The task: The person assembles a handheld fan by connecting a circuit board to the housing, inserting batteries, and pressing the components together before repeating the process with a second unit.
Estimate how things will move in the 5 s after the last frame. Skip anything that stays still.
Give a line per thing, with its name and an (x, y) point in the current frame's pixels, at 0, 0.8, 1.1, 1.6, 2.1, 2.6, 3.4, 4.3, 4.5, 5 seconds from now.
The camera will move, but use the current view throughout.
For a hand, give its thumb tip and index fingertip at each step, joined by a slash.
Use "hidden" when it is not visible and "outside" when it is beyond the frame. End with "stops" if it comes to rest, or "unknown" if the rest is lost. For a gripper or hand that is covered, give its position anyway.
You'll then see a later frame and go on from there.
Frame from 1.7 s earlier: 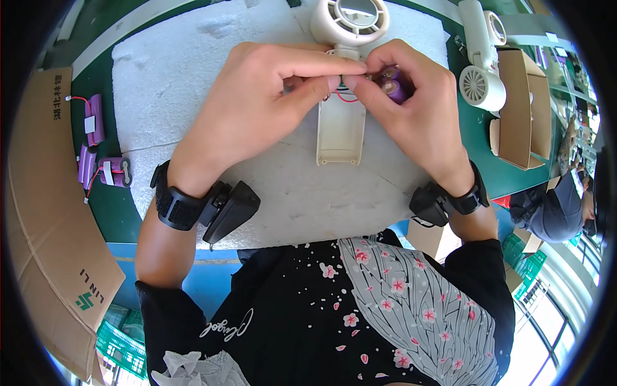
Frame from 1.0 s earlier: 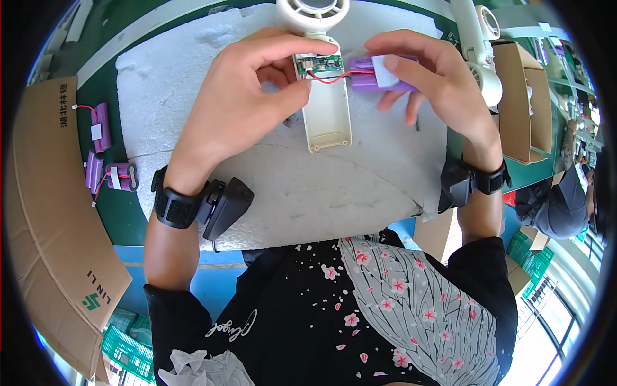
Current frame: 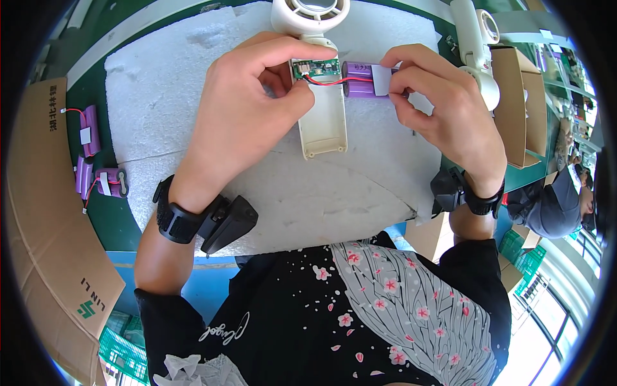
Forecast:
white handheld fan housing: (316, 66) (319, 61) (314, 51) (312, 46) (311, 54) (312, 57) (320, 62) (340, 61) (336, 61) (357, 59)
purple battery pack: (371, 80) (369, 74) (358, 63) (367, 62) (366, 70) (363, 73) (372, 79) stops
small green circuit board: (316, 68) (319, 62) (315, 52) (313, 52) (311, 61) (310, 64) (319, 71) (342, 69) (337, 67) (356, 65)
left hand: (291, 88)/(327, 55) (306, 80)/(328, 52) (305, 69)/(323, 44) (304, 70)/(324, 43) (300, 77)/(320, 52) (294, 80)/(320, 50) (306, 83)/(327, 57) (328, 77)/(356, 60) (330, 75)/(355, 58) (345, 71)/(365, 60)
right hand: (404, 97)/(404, 91) (399, 85)/(404, 80) (387, 72)/(390, 69) (397, 64)/(397, 59) (401, 70)/(402, 62) (377, 86)/(380, 75) (541, 74)/(544, 71) outside unknown

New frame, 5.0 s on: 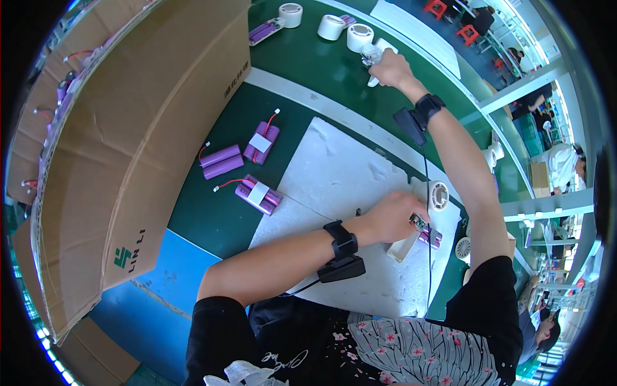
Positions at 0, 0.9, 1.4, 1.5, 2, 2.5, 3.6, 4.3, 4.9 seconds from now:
white handheld fan housing: (420, 220) (409, 229) (409, 209) (405, 208) (389, 205) (382, 207) (389, 206) (394, 207) (397, 205)
white handheld fan housing: (366, 48) (258, 109) (274, 114) stops
white handheld fan housing: (383, 52) (263, 79) (271, 85) stops
purple battery pack: (430, 236) (430, 236) (430, 236) (430, 236) (414, 253) (422, 253) (391, 245) (392, 241) (392, 239)
small green circuit board: (418, 223) (416, 217) (411, 216) (409, 214) (406, 213) (404, 214) (412, 216) (412, 217) (408, 215)
left hand: (412, 224)/(424, 222) (409, 224)/(419, 222) (404, 223)/(421, 219) (400, 220)/(419, 214) (397, 216)/(414, 207) (394, 221)/(412, 207) (401, 217)/(417, 209) (400, 213)/(420, 210) (399, 235)/(416, 210)
right hand: (367, 70)/(378, 64) (287, 134)/(285, 91) (467, 242)/(456, 198) (447, 258)/(445, 224) (412, 251)/(412, 223) (436, 268)/(418, 225) (393, 267)/(408, 228) (394, 264)/(404, 238) (392, 258)/(414, 226)

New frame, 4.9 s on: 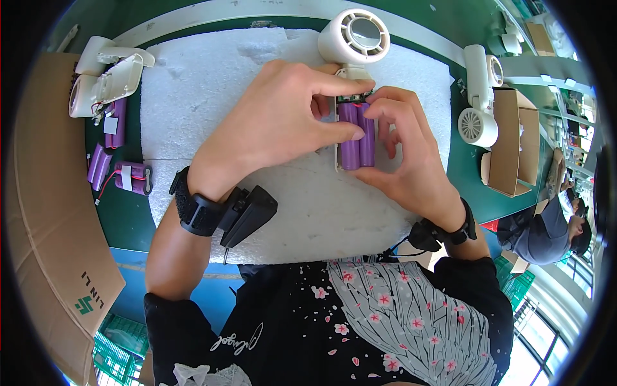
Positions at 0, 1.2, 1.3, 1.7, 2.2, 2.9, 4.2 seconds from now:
white handheld fan housing: (355, 83) (368, 54) outside (511, 38) stops
white handheld fan housing: (104, 88) (104, 88) (104, 88) (104, 88) (92, 87) (391, 98) (384, 105)
purple battery pack: (357, 135) (365, 100) (392, 19) (511, 42) stops
purple battery pack: (115, 124) (115, 124) (115, 124) (115, 124) (115, 124) (115, 124) (387, 76)
left hand: (349, 133)/(368, 85) (360, 103)/(368, 58) (355, 87)/(357, 43) (298, 41)/(294, 10) (127, 84)/(111, 81) (363, 172)/(366, 158) (347, 110)/(363, 81)
right hand: (357, 168)/(368, 115) (373, 118)/(381, 69) (401, 61)/(413, 29) (385, 84)/(385, 75) (377, 87)/(377, 81) (381, 90)/(401, 34) (381, 90)/(401, 76)

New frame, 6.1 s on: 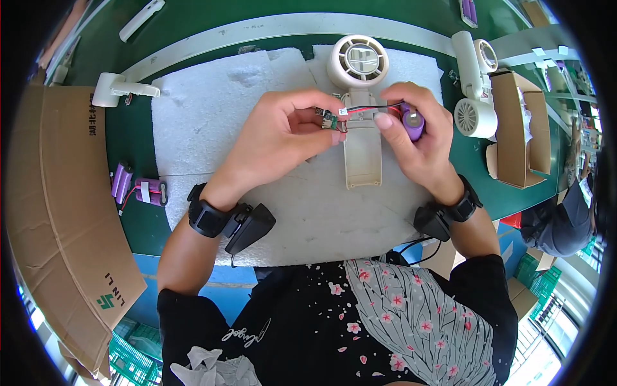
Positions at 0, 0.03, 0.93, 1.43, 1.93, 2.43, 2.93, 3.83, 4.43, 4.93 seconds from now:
purple battery pack: (412, 122) (412, 122) (399, 119) (394, 145) (391, 147) (394, 141) (392, 143) (389, 133) (389, 137) (392, 132)
small green circuit board: (329, 120) (329, 120) (333, 107) (330, 119) (338, 118) (338, 117) (337, 112) (351, 117) (353, 118) (357, 116)
left hand: (332, 137)/(342, 120) (332, 138)/(341, 120) (346, 127)/(347, 123) (337, 137)/(342, 122) (336, 139)/(349, 109) (338, 139)/(347, 109) (339, 136)/(339, 107) (330, 137)/(353, 102) (326, 135)/(354, 100) (333, 131)/(347, 107)
right hand: (374, 119)/(387, 89) (372, 120)/(384, 94) (365, 130)/(363, 119) (362, 137)/(366, 131) (360, 141)/(367, 139) (362, 139)/(369, 137) (360, 136)/(366, 133) (356, 148)/(359, 140) (355, 132)/(361, 101) (354, 131)/(362, 98)

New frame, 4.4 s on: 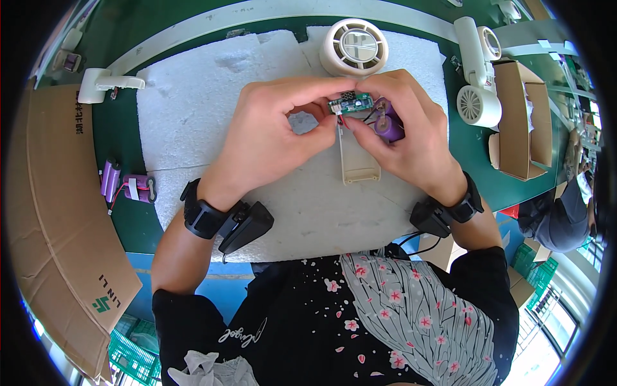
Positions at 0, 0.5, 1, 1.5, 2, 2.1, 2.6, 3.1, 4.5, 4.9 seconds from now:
white handheld fan housing: (357, 98) (357, 98) (358, 99) (358, 95) (350, 100) (350, 100) (350, 99) (348, 99) (340, 86) (340, 86)
purple battery pack: (389, 124) (391, 119) (391, 118) (393, 116) (395, 113) (395, 114) (391, 118) (390, 118) (385, 100) (378, 101)
small green circuit board: (351, 103) (355, 102) (358, 102) (354, 101) (351, 100) (350, 101) (349, 105) (346, 103) (339, 96) (339, 96)
left hand: (321, 121)/(351, 84) (329, 118)/(343, 92) (330, 117)/(340, 98) (330, 116)/(341, 88) (330, 119)/(344, 87) (330, 118)/(346, 87) (333, 123)/(345, 91) (331, 120)/(342, 90) (322, 108)/(345, 84) (324, 107)/(346, 86)
right hand: (353, 119)/(359, 84) (351, 117)/(360, 82) (352, 118)/(354, 86) (349, 110)/(357, 82) (360, 103)/(368, 87) (361, 106)/(367, 90) (355, 109)/(361, 94) (355, 106)/(362, 91) (407, 99)/(408, 91) (400, 113)/(403, 108)

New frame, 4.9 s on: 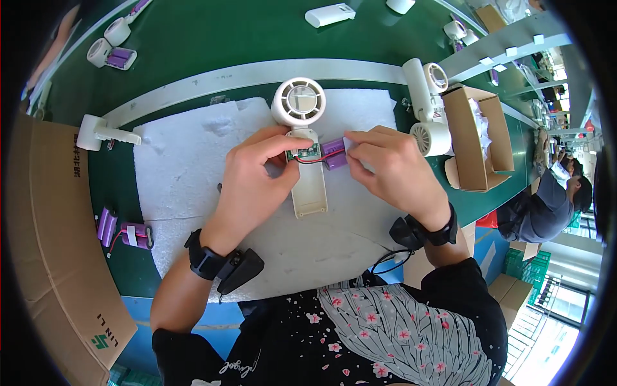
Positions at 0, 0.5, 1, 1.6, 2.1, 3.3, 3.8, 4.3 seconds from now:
purple battery pack: (337, 152) (336, 152) (338, 149) (339, 149) (350, 185) (309, 191) (313, 182) (310, 179)
left hand: (292, 163)/(309, 144) (290, 164)/(306, 142) (291, 161)/(306, 140) (286, 155)/(301, 132) (291, 161)/(300, 134) (291, 156)/(303, 137) (292, 156)/(305, 136) (305, 177)/(307, 137)
right hand: (357, 160)/(358, 155) (356, 158)/(362, 154) (360, 147)/(362, 141) (334, 154)/(326, 122) (362, 212)/(319, 156) (321, 217)/(306, 167) (328, 210)/(324, 186) (320, 206)/(315, 170)

